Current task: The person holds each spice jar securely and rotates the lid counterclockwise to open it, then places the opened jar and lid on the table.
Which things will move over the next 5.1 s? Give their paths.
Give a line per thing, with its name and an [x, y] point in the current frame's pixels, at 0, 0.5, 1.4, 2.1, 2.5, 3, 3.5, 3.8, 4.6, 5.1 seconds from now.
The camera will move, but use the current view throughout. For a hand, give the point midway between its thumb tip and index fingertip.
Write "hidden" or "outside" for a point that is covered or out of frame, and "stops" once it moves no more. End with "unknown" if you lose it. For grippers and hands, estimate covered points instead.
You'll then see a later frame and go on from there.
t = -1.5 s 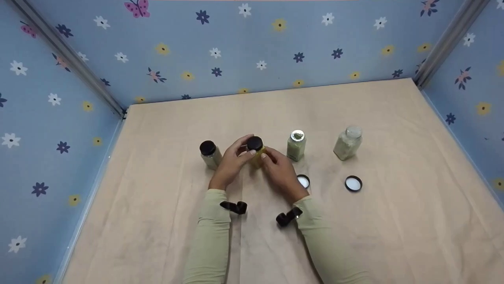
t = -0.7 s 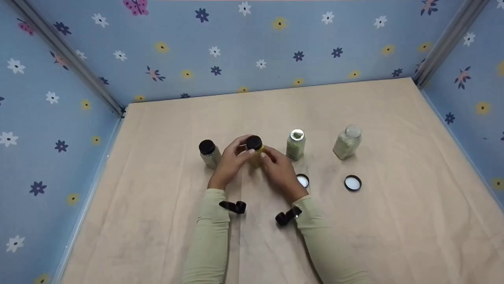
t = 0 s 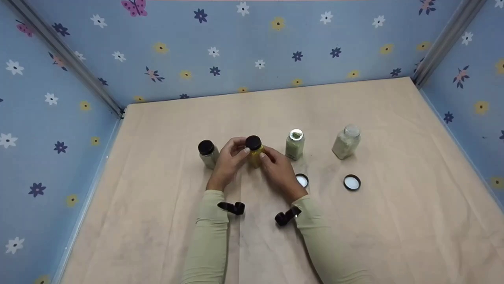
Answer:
black jar lid with white lining: [253, 142] [254, 142] [253, 141] [246, 140] [245, 140] [238, 142] [237, 144] [239, 147] [239, 156] [241, 163]
left hand: [244, 142] [245, 139] [250, 138] [243, 136] [242, 136] [236, 137] [236, 141] [237, 144] [237, 153] [240, 161]

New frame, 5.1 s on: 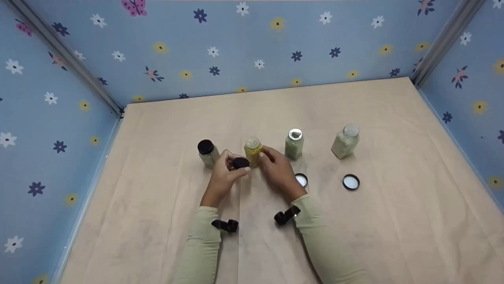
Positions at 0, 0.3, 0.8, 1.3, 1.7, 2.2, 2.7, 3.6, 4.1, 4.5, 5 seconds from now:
black jar lid with white lining: [240, 163] [246, 167] [245, 167] [245, 166] [247, 165] [249, 165] [250, 170] [256, 176] [258, 177] stops
left hand: [239, 161] [243, 166] [244, 165] [245, 163] [245, 164] [245, 161] [247, 166] [251, 172] [253, 172] stops

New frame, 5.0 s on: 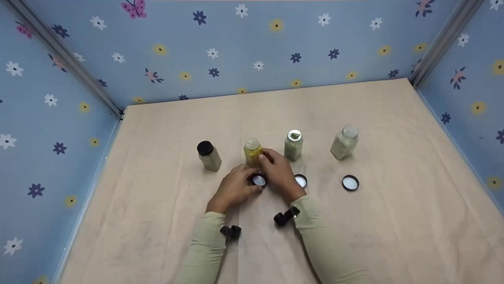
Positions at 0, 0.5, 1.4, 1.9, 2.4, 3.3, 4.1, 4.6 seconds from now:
left hand: [255, 177] [250, 168] [213, 159] [196, 155] stops
right hand: [254, 148] [254, 148] [254, 149] [254, 149] [254, 150] [258, 153] [247, 158] [233, 163]

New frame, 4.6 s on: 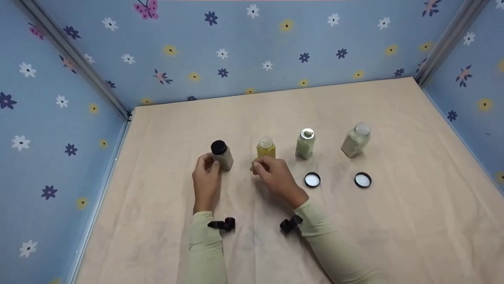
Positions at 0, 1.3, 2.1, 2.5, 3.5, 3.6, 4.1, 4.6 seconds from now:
right hand: [247, 162] [224, 141] [218, 141] stops

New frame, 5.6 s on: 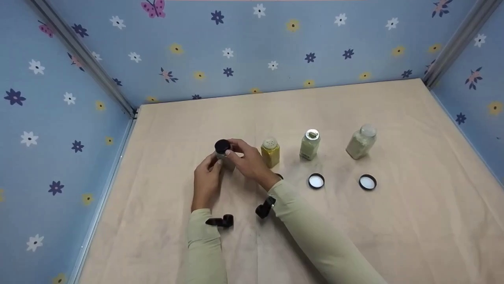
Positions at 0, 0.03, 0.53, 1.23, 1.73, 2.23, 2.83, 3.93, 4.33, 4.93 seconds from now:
black jar lid: [222, 146] [222, 146] [223, 145] [223, 143] [227, 143] [233, 146] [236, 159] [241, 176] stops
right hand: [220, 142] [220, 142] [216, 143] [218, 139] [222, 138] [227, 143] [229, 156] [234, 175] stops

